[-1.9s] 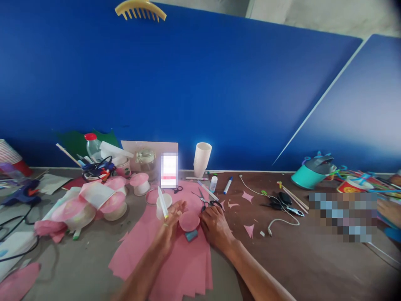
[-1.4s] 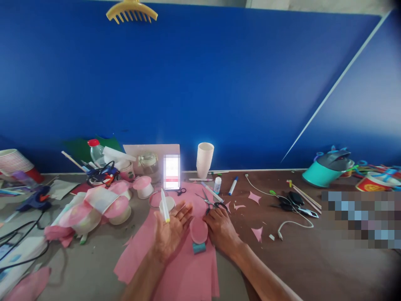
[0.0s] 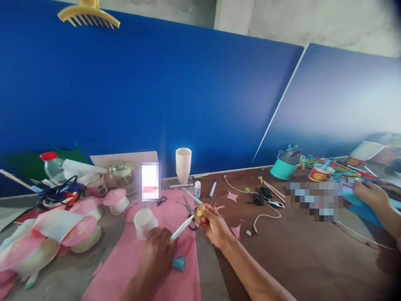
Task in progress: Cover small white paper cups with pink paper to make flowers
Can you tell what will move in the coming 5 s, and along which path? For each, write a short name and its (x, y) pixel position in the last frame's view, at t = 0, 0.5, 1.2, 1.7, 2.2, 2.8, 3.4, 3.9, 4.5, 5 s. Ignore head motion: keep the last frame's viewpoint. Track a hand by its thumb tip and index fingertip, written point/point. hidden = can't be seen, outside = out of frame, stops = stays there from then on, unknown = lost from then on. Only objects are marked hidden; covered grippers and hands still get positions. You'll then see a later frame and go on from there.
white marker pen: (182, 227) (184, 230) (182, 232) (182, 235) (200, 208) (189, 212) (193, 208) (199, 205) (197, 205) (195, 207)
yellow marker cap: (200, 212) (199, 216) (195, 222) (204, 213) (212, 206) hidden hidden hidden hidden hidden
pink paper circle: hidden hidden hidden hidden hidden (183, 246) (181, 242) (176, 238) (171, 233) (172, 233)
left hand: (174, 236)/(172, 245) (174, 237)/(173, 245) (175, 238)/(174, 244) (175, 241)/(178, 240) (176, 239)/(174, 224) (175, 240)/(179, 229) (172, 232)/(172, 237) unknown
right hand: (202, 207)/(203, 213) (200, 210)/(202, 215) (191, 216)/(192, 226) (191, 219)/(192, 229) (213, 198)/(210, 207) (197, 217)/(193, 212) (204, 212)/(197, 210) (207, 210)/(202, 203) (195, 215)/(191, 212) (206, 204)/(205, 196)

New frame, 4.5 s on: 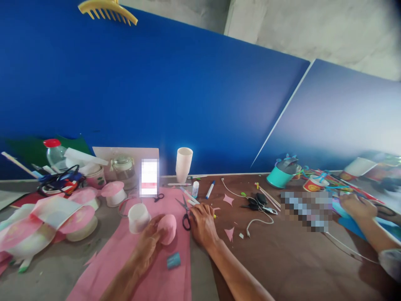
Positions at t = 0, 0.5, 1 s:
right hand: (191, 214)/(187, 210) (202, 204)/(202, 196) (193, 184)/(196, 186)

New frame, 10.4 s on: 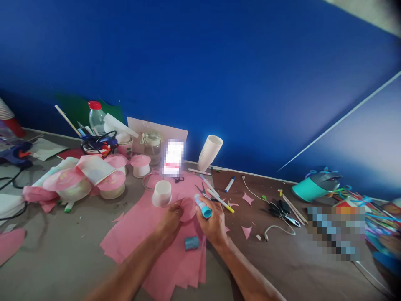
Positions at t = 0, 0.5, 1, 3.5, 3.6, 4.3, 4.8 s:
blue and white glue stick: (203, 207) (194, 212) (196, 211) (205, 200) (204, 201) (210, 206) (197, 212)
right hand: (200, 205)/(198, 198) (190, 213)/(187, 205) (192, 211)/(190, 202) (198, 205)/(202, 191) (198, 205)/(201, 191) (203, 207)/(205, 194) (193, 211)/(190, 201)

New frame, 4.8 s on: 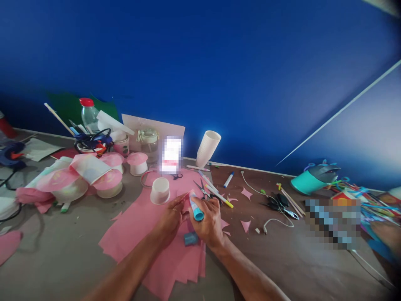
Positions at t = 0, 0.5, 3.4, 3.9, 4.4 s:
blue and white glue stick: (195, 208) (192, 211) (198, 206) (202, 197) (204, 198)
right hand: (192, 208)/(189, 198) (189, 211)/(187, 201) (196, 206)/(192, 198) (197, 201)/(199, 188) (201, 201)/(200, 189)

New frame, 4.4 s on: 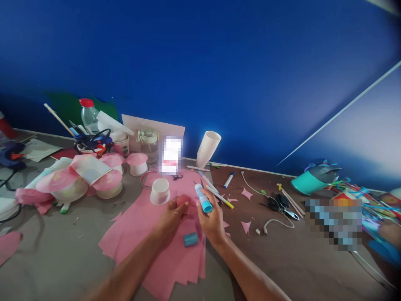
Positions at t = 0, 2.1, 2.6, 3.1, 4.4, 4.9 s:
blue and white glue stick: (204, 199) (205, 205) (191, 214) (206, 198) (200, 209) (195, 209)
right hand: (200, 202)/(199, 190) (198, 206)/(196, 197) (190, 215)/(184, 207) (201, 199)/(201, 188) (195, 212)/(194, 199) (190, 210)/(188, 200)

